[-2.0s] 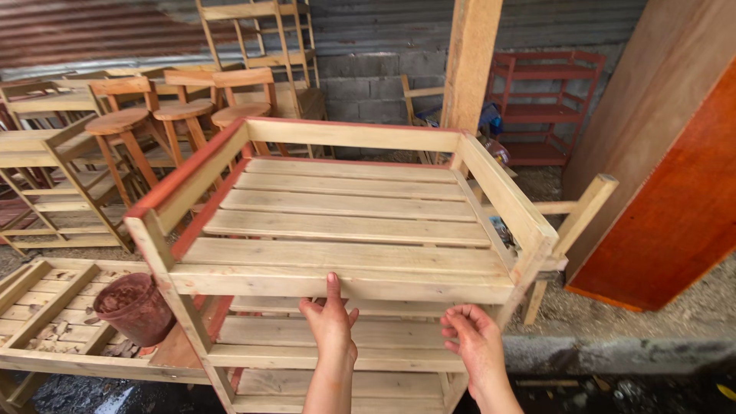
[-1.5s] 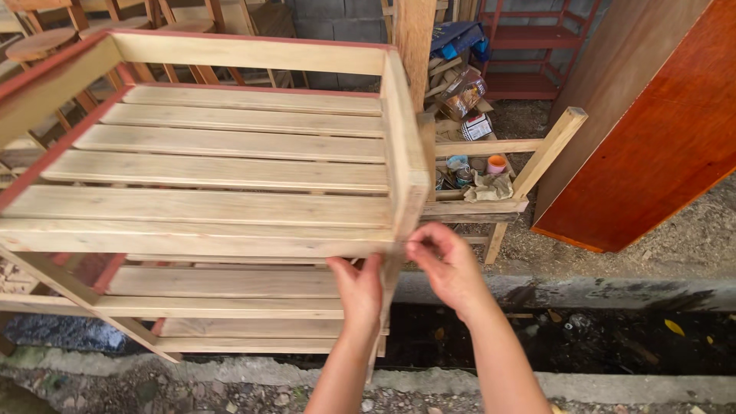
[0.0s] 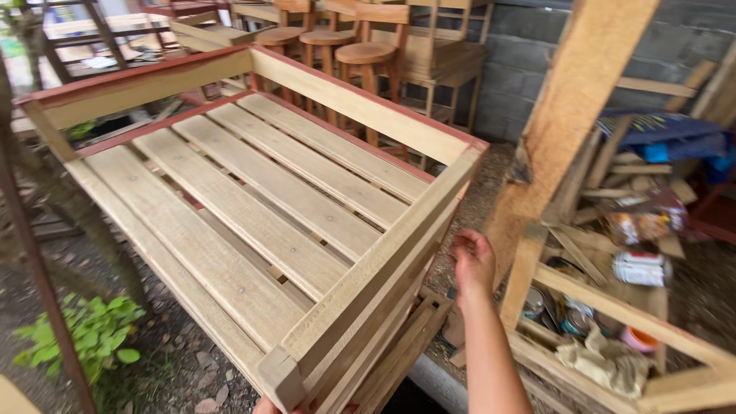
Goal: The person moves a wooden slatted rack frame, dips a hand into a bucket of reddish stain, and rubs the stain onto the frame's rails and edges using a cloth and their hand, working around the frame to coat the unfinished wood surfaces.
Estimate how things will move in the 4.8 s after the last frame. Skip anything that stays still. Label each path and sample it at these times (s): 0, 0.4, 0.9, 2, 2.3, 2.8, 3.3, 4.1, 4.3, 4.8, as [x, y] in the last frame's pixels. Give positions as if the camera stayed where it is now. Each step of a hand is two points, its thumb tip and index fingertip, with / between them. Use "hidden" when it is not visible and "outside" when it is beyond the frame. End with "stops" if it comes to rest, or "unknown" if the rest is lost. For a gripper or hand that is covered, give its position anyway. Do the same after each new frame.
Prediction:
wooden slatted rack, partly stained red: [270, 224] [280, 246] [288, 235] [286, 233] [317, 224] [328, 217] [354, 214] [376, 209] stops
left hand: [304, 378]/[288, 353] outside/[217, 395] [223, 361]/[277, 339] [421, 332]/[407, 309] [472, 279]/[460, 280] [472, 282]/[443, 286] [395, 315]/[383, 293] [194, 324]/[207, 297] [153, 308]/[172, 284] [57, 276]/[103, 261]
right hand: [453, 240]/[456, 223] [415, 214]/[422, 199] [403, 176]/[407, 159] [471, 247]/[469, 241] [464, 282]/[458, 278] [471, 275]/[470, 270] [450, 289]/[498, 262] [241, 311]/[247, 302] [175, 296]/[178, 289] [122, 296]/[132, 282]

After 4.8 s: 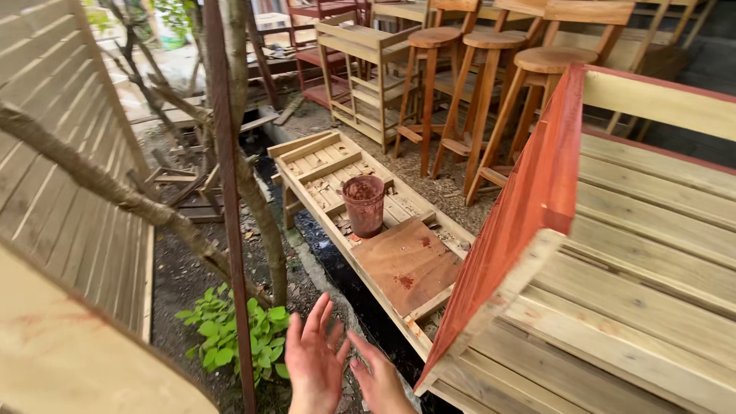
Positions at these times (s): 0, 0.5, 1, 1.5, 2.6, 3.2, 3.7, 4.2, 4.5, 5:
reddish plastic stain bucket: [365, 205] [365, 205] [365, 205] [365, 205] [357, 225] [391, 275] [411, 321] [416, 324] [410, 331] [414, 314]
left hand: [294, 317]/[323, 298] [336, 290]/[358, 290] [361, 266]/[376, 271] [366, 248]/[375, 253] [350, 243]/[354, 247] [367, 285]/[377, 287] [386, 321]/[399, 318] [395, 323]/[403, 323] [397, 327]/[401, 325] [402, 287]/[405, 289]
right hand: [351, 348]/[348, 325] [334, 289]/[330, 275] [378, 288]/[380, 295] [380, 270]/[385, 268] [377, 282]/[389, 281] [402, 258]/[407, 248] [429, 339]/[433, 329] [436, 351]/[439, 345] [429, 342]/[431, 338] [400, 337]/[403, 325]

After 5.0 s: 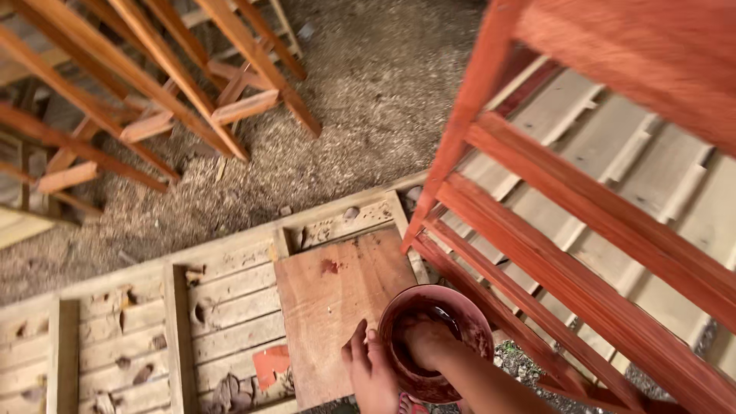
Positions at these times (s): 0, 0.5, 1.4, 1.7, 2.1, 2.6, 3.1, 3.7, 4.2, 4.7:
reddish plastic stain bucket: [436, 343] [427, 337] [426, 338] [425, 338] [424, 335] [417, 324] [413, 325] [406, 321] stops
left hand: [370, 333]/[362, 322] [370, 330]/[371, 323] [367, 327]/[367, 322] [365, 329]/[366, 322] [364, 325]/[368, 319] [381, 325]/[383, 300] [419, 343]/[382, 282] [401, 315]/[380, 295] [397, 332]/[376, 297] [391, 316]/[370, 304]
right hand: [417, 350]/[397, 337] [414, 331]/[403, 323] [420, 356]/[407, 351] [416, 353]/[410, 349] [404, 348]/[405, 344] [408, 302]/[413, 293] [401, 279]/[405, 287] [417, 275]/[421, 283] [401, 286]/[399, 296] [400, 289]/[395, 296]

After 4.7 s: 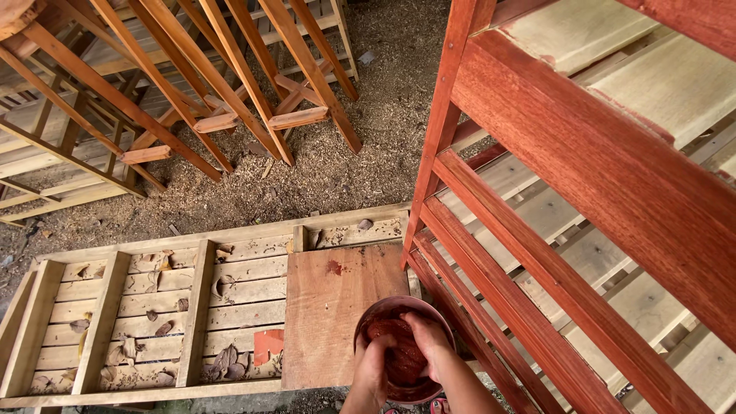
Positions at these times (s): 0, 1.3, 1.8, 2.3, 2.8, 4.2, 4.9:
left hand: [392, 338]/[375, 322] [392, 330]/[394, 328] [387, 327]/[394, 325] [391, 332]/[395, 331] [385, 318]/[397, 320] [392, 323]/[407, 314] [383, 318]/[393, 312]
right hand: [406, 314]/[402, 320] [402, 317]/[410, 327] [400, 323]/[422, 314] [399, 328]/[414, 310] [401, 318]/[403, 320] [388, 324]/[394, 305] [391, 317]/[405, 308]

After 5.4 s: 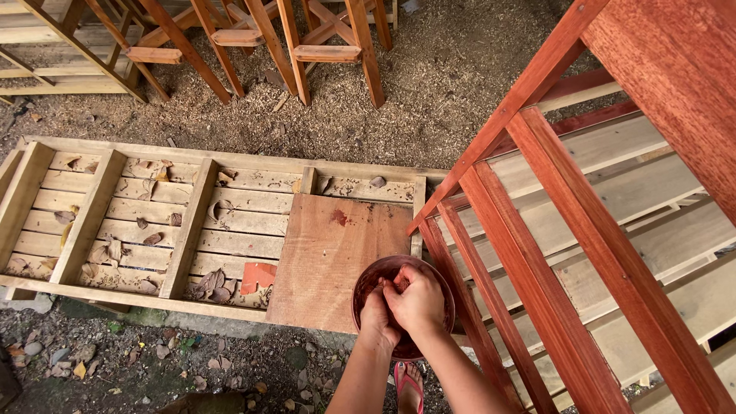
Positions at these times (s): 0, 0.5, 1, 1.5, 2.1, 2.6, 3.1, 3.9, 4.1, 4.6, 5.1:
red-stained cloth: [393, 301] [394, 303] [391, 302] [399, 303] [398, 301] [397, 306] [398, 308] [412, 298] [414, 309] [421, 309] [422, 304]
left hand: [382, 279]/[395, 278] [387, 280]/[410, 280] [366, 275]/[404, 269] [394, 278]/[410, 276] [391, 280]/[412, 284] [397, 285]/[418, 285] [403, 284]/[419, 285] [396, 285]/[407, 290] [397, 284]/[412, 289] [400, 284]/[403, 283] [380, 305]/[386, 288]
right hand: [386, 284]/[400, 284] [392, 292]/[396, 276] [387, 293]/[396, 282] [399, 283]/[408, 276] [389, 295]/[398, 289] [389, 305]/[393, 293] [391, 309]/[392, 294] [401, 296]/[412, 290] [396, 331]/[412, 290] [406, 327]/[432, 289] [406, 326]/[437, 288]

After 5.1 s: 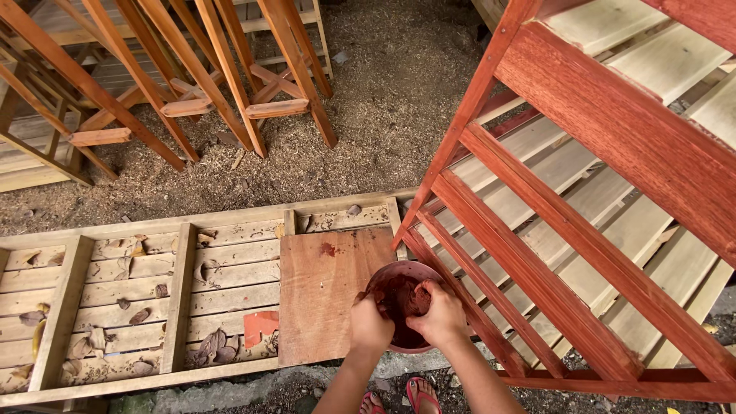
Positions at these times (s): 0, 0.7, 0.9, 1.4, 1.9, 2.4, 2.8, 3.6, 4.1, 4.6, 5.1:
reddish plastic stain bucket: [409, 306] [405, 299] [403, 295] [326, 285] [209, 299] [200, 316] stops
red-stained cloth: [419, 301] [409, 301] [403, 301] [342, 279] [279, 292] [311, 301] [334, 305] [412, 359] [431, 375] [529, 390] [705, 343]
left hand: [381, 315]/[382, 298] [377, 317]/[362, 309] [377, 311]/[366, 309] [306, 311]/[301, 314] [209, 329]/[201, 340] [219, 338]/[214, 365] [300, 297]/[308, 298] [366, 351]/[388, 333] [383, 382]/[404, 359] [493, 394]/[490, 376] [646, 341]/[631, 332]
right hand: [410, 325]/[427, 284] [404, 322]/[417, 284] [401, 321]/[408, 286] [330, 293]/[338, 272] [278, 284]/[287, 283] [317, 292]/[321, 295] [334, 299]/[342, 291] [413, 354]/[410, 331] [457, 356]/[437, 338] [559, 368]/[555, 358] outside

